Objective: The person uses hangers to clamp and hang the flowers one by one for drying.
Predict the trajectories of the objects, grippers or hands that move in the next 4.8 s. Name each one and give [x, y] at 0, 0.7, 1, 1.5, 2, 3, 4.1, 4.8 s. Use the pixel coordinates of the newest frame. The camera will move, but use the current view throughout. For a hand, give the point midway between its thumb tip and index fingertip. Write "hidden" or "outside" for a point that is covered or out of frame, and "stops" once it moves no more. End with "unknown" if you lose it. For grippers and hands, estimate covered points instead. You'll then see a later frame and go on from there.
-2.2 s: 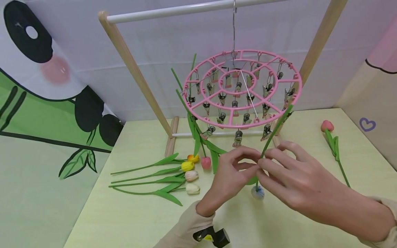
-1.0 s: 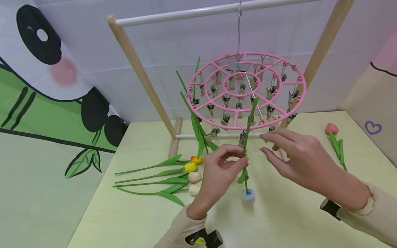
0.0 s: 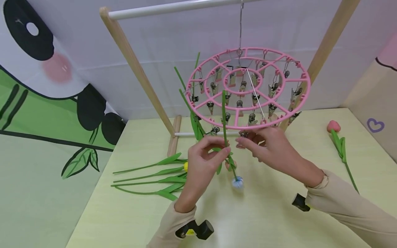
blue artificial tulip: [226, 146] [222, 142] [222, 141] [221, 140] [220, 139] [231, 140] [226, 140] [209, 139]
left hand: [223, 146] [219, 143] [219, 142] [217, 138] [215, 136] [227, 139] [220, 139] [205, 138]
right hand: [232, 140] [233, 139] [237, 138] [243, 139] [248, 141] [245, 143] [241, 146] [264, 152]

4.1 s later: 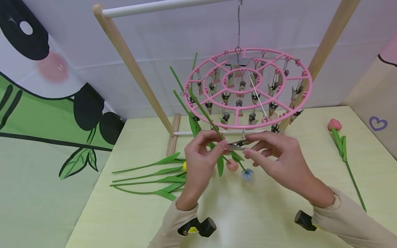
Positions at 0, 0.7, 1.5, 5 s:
blue artificial tulip: [225, 141] [207, 139] [203, 131] [203, 131]
left hand: [219, 139] [203, 138] [214, 142] [225, 141]
right hand: [240, 147] [263, 153] [293, 148] [341, 172]

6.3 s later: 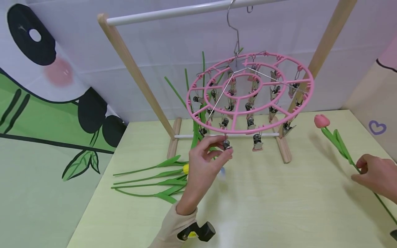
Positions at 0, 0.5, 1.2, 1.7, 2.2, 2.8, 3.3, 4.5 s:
pink artificial tulip: [355, 167] [353, 165] [345, 166] [337, 166] [328, 168] [318, 169] [312, 170] [298, 174]
right hand: [349, 172] [348, 171] [342, 172] [336, 173] [329, 174] [323, 175] [319, 176] [304, 174]

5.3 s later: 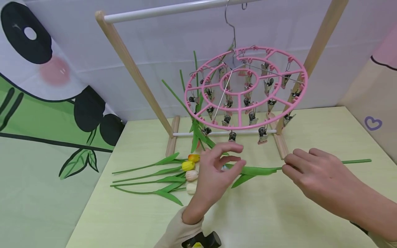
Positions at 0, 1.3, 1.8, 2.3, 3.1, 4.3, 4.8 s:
pink artificial tulip: [279, 169] [260, 170] [255, 162] [243, 160] [229, 154] [223, 146] [223, 146]
left hand: [237, 156] [255, 168] [248, 166] [238, 162] [225, 154] [220, 146] [219, 146]
right hand: [285, 168] [260, 169] unknown

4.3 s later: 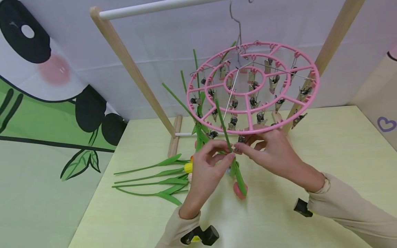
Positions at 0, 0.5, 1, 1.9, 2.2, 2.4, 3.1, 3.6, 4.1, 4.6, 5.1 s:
pink artificial tulip: [231, 151] [230, 151] [230, 151] [231, 150] [231, 149] [230, 149] [233, 152] [234, 152] [237, 151] [253, 149] [290, 114]
round pink clip hanger: [251, 86] [252, 86] [251, 87] [251, 87] [249, 87] [250, 87] [250, 88] [250, 88] [249, 88] [250, 87] [242, 85]
left hand: [227, 151] [226, 151] [226, 151] [226, 151] [227, 149] [227, 149] [228, 150] [228, 149] [226, 151] [213, 158] [194, 169]
right hand: [231, 143] [235, 143] [237, 141] [244, 141] [245, 142] [245, 143] [243, 146] [242, 147] [246, 144] [259, 138] [272, 141]

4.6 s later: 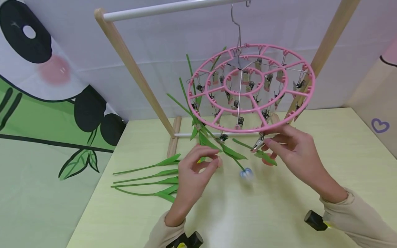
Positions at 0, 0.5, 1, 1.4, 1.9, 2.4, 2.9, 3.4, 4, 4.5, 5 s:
pink artificial tulip: [252, 147] [288, 113] [288, 113] [288, 113] [288, 113] [288, 113] hidden hidden hidden hidden hidden
round pink clip hanger: [249, 87] [241, 84] [244, 87] [246, 86] [245, 81] [243, 82] [239, 81] [237, 81] [236, 85] stops
cream white artificial tulip: [156, 194] [156, 194] [156, 194] [156, 194] [156, 194] [156, 194] [156, 194] [162, 188] [162, 187] [163, 185] [165, 183]
left hand: [213, 156] [194, 168] [178, 177] [174, 180] [175, 175] [171, 178] [160, 184] [152, 189] [151, 189] [150, 187] [151, 186]
right hand: [257, 136] [271, 139] [225, 149] [237, 144] [259, 131] [250, 145] [243, 133] [256, 127] [272, 119] [278, 119] [281, 118]

